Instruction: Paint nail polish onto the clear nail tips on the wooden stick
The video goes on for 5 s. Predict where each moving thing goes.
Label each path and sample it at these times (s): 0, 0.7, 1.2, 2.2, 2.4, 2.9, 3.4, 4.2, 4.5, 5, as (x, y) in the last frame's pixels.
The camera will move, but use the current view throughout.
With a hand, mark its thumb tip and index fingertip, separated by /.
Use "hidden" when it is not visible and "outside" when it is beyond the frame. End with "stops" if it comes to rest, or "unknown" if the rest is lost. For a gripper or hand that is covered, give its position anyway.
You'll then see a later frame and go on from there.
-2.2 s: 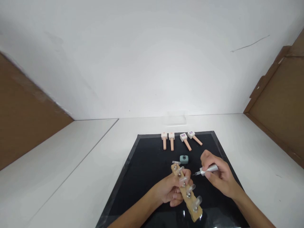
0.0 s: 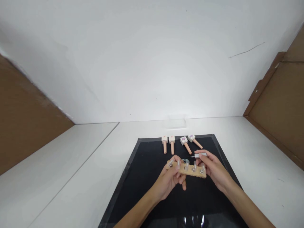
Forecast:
wooden stick with clear nail tips: (187, 169) (203, 210) (204, 213) (203, 209) (201, 205) (197, 193) (197, 190) (198, 191) stops
nail polish brush with silver cap: (199, 155) (191, 159) (188, 157) (192, 152) (192, 152) (203, 171) (201, 172) (199, 173) (201, 173) (201, 170)
left hand: (181, 164)/(179, 167) (203, 202)/(199, 196) (204, 209)/(200, 198) (201, 199)/(197, 193) (200, 197)/(195, 191) (192, 189)/(189, 183) (191, 184)/(189, 180) (192, 186)/(190, 181) (191, 188)/(190, 183) (192, 193)/(190, 184)
right hand: (198, 152)/(194, 154) (189, 160)/(187, 159) (184, 159)/(182, 159) (188, 153)/(186, 154) (188, 153)/(186, 153) (202, 172)/(197, 174) (199, 175)/(194, 177) (198, 174)/(193, 175) (200, 176)/(195, 178) (198, 170)/(195, 173)

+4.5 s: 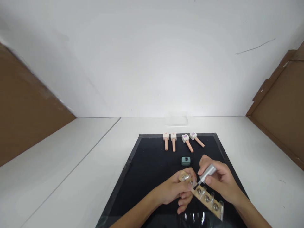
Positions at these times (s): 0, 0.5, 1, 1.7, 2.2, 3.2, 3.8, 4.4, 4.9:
left hand: (194, 188)/(192, 182) (195, 193)/(192, 184) (196, 190)/(192, 184) (197, 189)/(193, 185) (195, 191)/(192, 184) (187, 187)/(186, 184) (190, 188)/(188, 183) (190, 188)/(188, 183) (194, 192)/(192, 186)
right hand: (205, 177)/(198, 179) (202, 170)/(198, 173) (201, 173)/(199, 175) (202, 181)/(200, 184) (205, 174)/(199, 173) (205, 172)/(198, 171) (203, 174)/(198, 173) (205, 174)/(199, 173) (202, 177)/(198, 180)

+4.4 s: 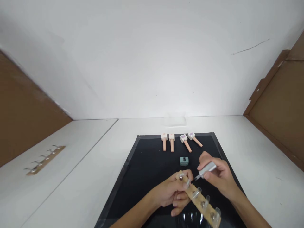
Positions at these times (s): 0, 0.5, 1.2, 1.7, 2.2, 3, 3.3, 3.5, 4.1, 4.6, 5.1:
wooden stick with clear nail tips: (196, 197) (200, 198) (200, 202) (201, 202) (200, 202) (197, 199) (195, 197) (195, 197) (194, 197) (196, 192) (189, 164)
nail polish brush with silver cap: (205, 170) (203, 176) (207, 167) (207, 168) (206, 168) (205, 169) (204, 170) (203, 175) (205, 171) (204, 165) (202, 154)
left hand: (190, 188)/(187, 183) (194, 192)/(192, 186) (195, 199)/(193, 191) (196, 199)/(194, 191) (195, 199)/(194, 191) (190, 192)/(188, 186) (189, 191)/(187, 184) (189, 190)/(187, 185) (189, 190)/(187, 184) (188, 182)/(186, 181) (182, 163)/(183, 162)
right hand: (204, 173)/(198, 173) (200, 177)/(197, 180) (201, 164)/(204, 173) (199, 166)/(204, 175) (198, 165)/(206, 175) (202, 168)/(199, 172) (201, 171)/(198, 173) (201, 178)/(196, 178) (202, 171)/(198, 174) (198, 163)/(198, 167) (199, 154)/(197, 153)

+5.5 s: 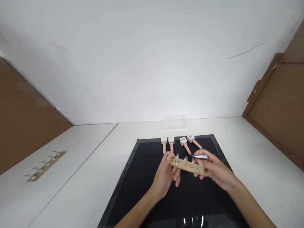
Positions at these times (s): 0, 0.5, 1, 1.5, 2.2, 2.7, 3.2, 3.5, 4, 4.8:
wooden stick with clear nail tips: (186, 165) (207, 206) (212, 214) (211, 216) (205, 194) (199, 182) (199, 183) (198, 183) (199, 181) (196, 173)
nail polish brush with silver cap: (199, 156) (196, 155) (189, 158) (193, 153) (206, 151) (203, 172) (200, 171) (200, 172) (205, 167) (205, 174)
left hand: (172, 155)/(173, 159) (192, 180)/(191, 184) (200, 189)/(196, 192) (201, 189)/(196, 191) (190, 176)/(189, 182) (188, 177)/(187, 182) (187, 176)/(186, 181) (187, 177)/(187, 181) (186, 179)/(186, 182) (189, 181)/(185, 189)
right hand: (197, 160)/(196, 156) (192, 155)/(190, 154) (186, 160)/(183, 159) (190, 154)/(187, 154) (203, 151)/(198, 151) (203, 174)/(196, 175) (200, 173)/(195, 173) (200, 173)/(195, 174) (202, 168)/(198, 170) (201, 176)/(199, 178)

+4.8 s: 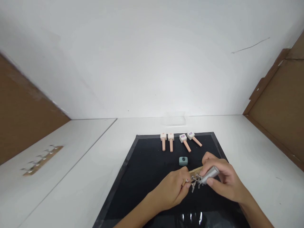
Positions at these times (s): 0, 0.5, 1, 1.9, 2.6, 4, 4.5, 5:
wooden stick with clear nail tips: (197, 172) (196, 172) (196, 173) (196, 174) (205, 207) (203, 206) (203, 205) (203, 208)
nail polish brush with silver cap: (208, 175) (205, 179) (205, 179) (204, 173) (202, 167) (205, 170) (202, 172) (202, 169)
left hand: (190, 181)/(186, 189) (191, 178)/(188, 187) (188, 179)/(187, 187) (187, 179)/(188, 185) (192, 179)/(191, 183) stops
right hand: (203, 177)/(201, 179) (201, 181)/(198, 187) (200, 180)/(198, 184) (201, 174)/(198, 177) (199, 168)/(196, 167) (201, 171)/(198, 172) (199, 173)/(197, 176) (201, 171)/(196, 171)

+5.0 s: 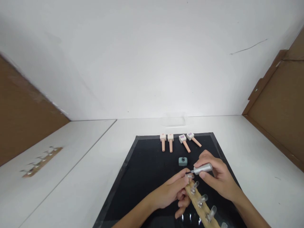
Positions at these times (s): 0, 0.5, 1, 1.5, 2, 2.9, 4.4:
wooden stick with clear nail tips: (202, 207) (201, 209) (199, 208) (199, 209) (196, 213) (202, 212) (204, 210)
nail polish brush with silver cap: (200, 169) (205, 167) (201, 172) (205, 170) (205, 170) (203, 176) (203, 173)
left hand: (189, 178)/(190, 182) (188, 178)/(189, 184) (187, 177)/(187, 183) (188, 177)/(187, 183) (187, 181)/(185, 186) (190, 187)/(188, 190) (194, 189)/(191, 191)
right hand: (199, 171)/(195, 171) (203, 166)/(199, 170) (199, 174)/(197, 177) (202, 172)/(199, 173) (204, 170)/(199, 173) (204, 175)/(199, 180) (203, 172)/(200, 179)

